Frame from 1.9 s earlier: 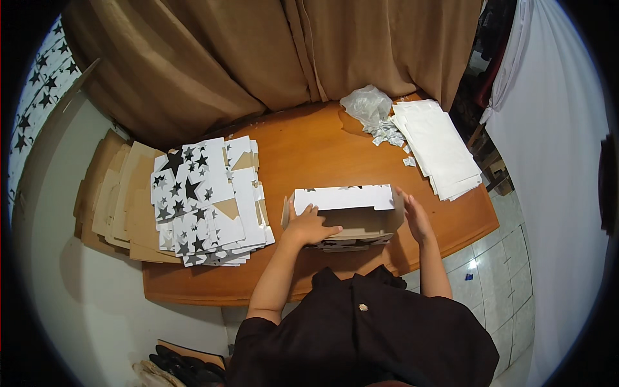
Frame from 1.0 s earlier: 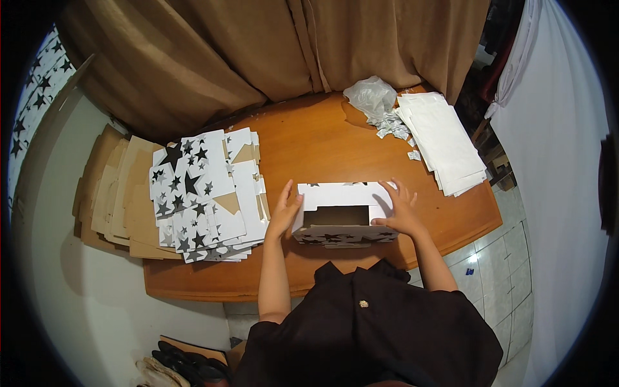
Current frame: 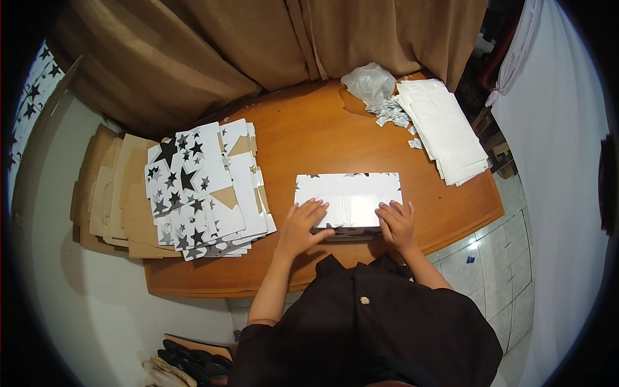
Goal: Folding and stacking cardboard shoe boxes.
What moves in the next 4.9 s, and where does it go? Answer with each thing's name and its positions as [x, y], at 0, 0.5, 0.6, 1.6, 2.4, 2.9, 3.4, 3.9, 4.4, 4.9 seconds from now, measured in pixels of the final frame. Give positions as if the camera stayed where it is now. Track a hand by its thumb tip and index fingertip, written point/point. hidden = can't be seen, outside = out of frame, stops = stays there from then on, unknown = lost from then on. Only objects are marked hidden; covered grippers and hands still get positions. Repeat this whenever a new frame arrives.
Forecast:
star-patterned shoe box: [348, 203] [348, 203] [348, 203] [328, 170] [353, 183] [352, 185] [343, 174] stops
right hand: [382, 219]/[380, 212] [379, 216]/[379, 214] [380, 215]/[380, 213] [367, 218]/[376, 197] [390, 221]/[400, 212] [388, 219]/[394, 210] [400, 190]/[398, 184] [438, 176]/[446, 165] [436, 170]/[440, 165] [445, 172]/[443, 166]

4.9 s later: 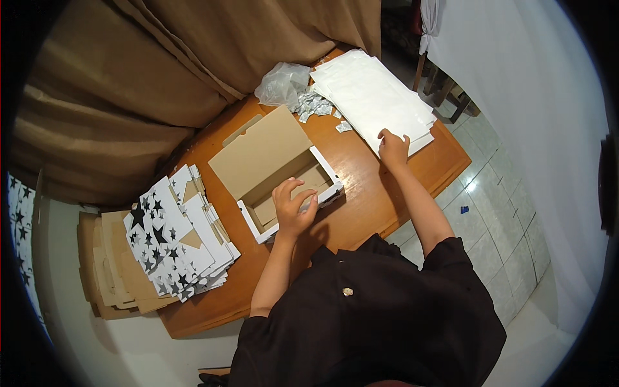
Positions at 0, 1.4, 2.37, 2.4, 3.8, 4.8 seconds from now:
white tissue paper sheet: [374, 103] [374, 139] [281, 180] [282, 181] [295, 201] [292, 197]
small silica gel packet: [342, 127] [342, 127] [342, 127] [342, 127] [341, 134] [336, 199]
left hand: [312, 198]/[312, 195] [313, 145]/[314, 135] [238, 169]/[228, 170] [238, 170]/[223, 170] [318, 204]/[319, 190] [290, 212]/[286, 212]
right hand: [385, 143]/[380, 138] [441, 114]/[454, 90] [332, 195]/[343, 195] [333, 195]/[344, 195] [349, 141]/[350, 134] [343, 192]/[341, 192]

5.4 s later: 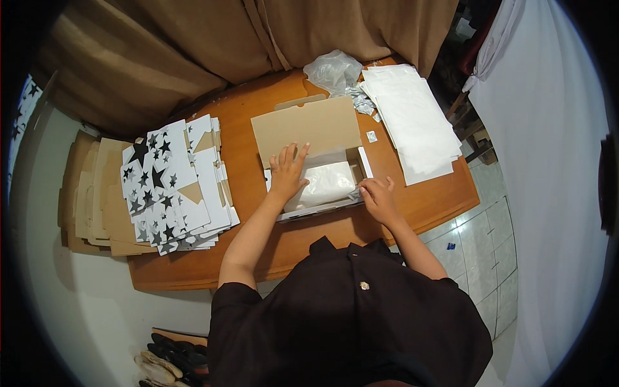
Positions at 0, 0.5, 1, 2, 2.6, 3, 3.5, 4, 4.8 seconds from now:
star-patterned shoe box: [315, 172] [315, 172] [315, 172] [316, 170] [319, 185] stops
small silica gel packet: [355, 193] [355, 192] [345, 179] [326, 191] [326, 191] hidden hidden hidden hidden
left hand: [308, 183]/[309, 148] [304, 179]/[314, 169] [307, 183]/[317, 175] [306, 222]/[305, 210] [299, 223]/[304, 213] [311, 226]/[314, 214] [299, 220]/[295, 209] [303, 217]/[298, 208] [317, 210]/[297, 201]
right hand: [363, 190]/[360, 189] [363, 188]/[360, 188] [351, 179]/[349, 177] [354, 126]/[368, 116] [344, 178]/[373, 157] [347, 203]/[358, 187] [352, 204]/[357, 188] [351, 204]/[350, 191] [332, 211]/[327, 205]

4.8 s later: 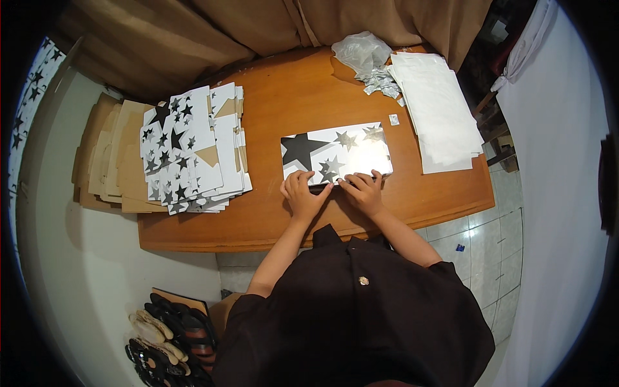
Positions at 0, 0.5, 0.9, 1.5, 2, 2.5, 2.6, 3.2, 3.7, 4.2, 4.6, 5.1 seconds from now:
star-patterned shoe box: [336, 156] [337, 155] [333, 158] [329, 172] [264, 223] hidden hidden hidden hidden hidden hidden hidden
left hand: [331, 186]/[312, 173] [330, 186]/[316, 174] [323, 194]/[313, 174] [348, 212]/[314, 194] [282, 259]/[252, 244] outside unknown
right hand: [346, 188]/[342, 181] [347, 182]/[349, 176] [374, 138]/[381, 120] [393, 165]/[381, 161] [334, 245]/[329, 210] [164, 372]/[147, 382] outside unknown

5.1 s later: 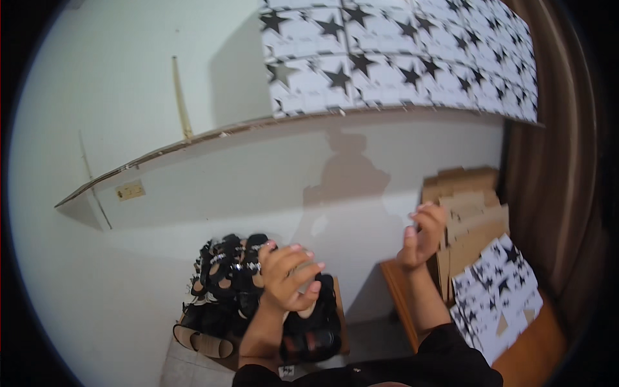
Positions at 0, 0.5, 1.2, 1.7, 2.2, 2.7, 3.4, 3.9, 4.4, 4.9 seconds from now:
star-patterned shoe box: [493, 300] [493, 300] [493, 300] [498, 291] [504, 297] [516, 373] outside outside stops
left hand: [321, 279]/[322, 263] [382, 362]/[385, 358] [464, 346]/[481, 328] [470, 339]/[481, 328] [476, 257]/[476, 257] [511, 329]/[512, 327] [526, 329]/[533, 334] [504, 333]/[511, 340] [511, 339]/[515, 347] [507, 355]/[509, 362]
right hand: [410, 228]/[413, 215] [451, 345]/[456, 339] [474, 350]/[487, 340] [489, 338]/[494, 333] [503, 380]/[509, 377] unknown

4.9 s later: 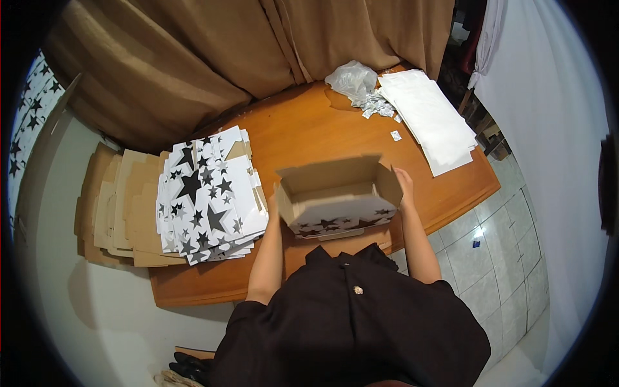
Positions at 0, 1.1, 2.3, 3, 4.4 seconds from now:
star-patterned shoe box: [338, 196] [338, 202] [332, 204] [336, 204] [306, 177]
left hand: [273, 186]/[285, 183] [320, 202]/[318, 177] [241, 201]/[243, 186] [308, 220]/[282, 191] [275, 204]/[256, 184]
right hand: [396, 172]/[391, 171] [396, 200]/[395, 182] [375, 213]/[379, 204] [375, 211]/[369, 201] [364, 190]/[359, 182]

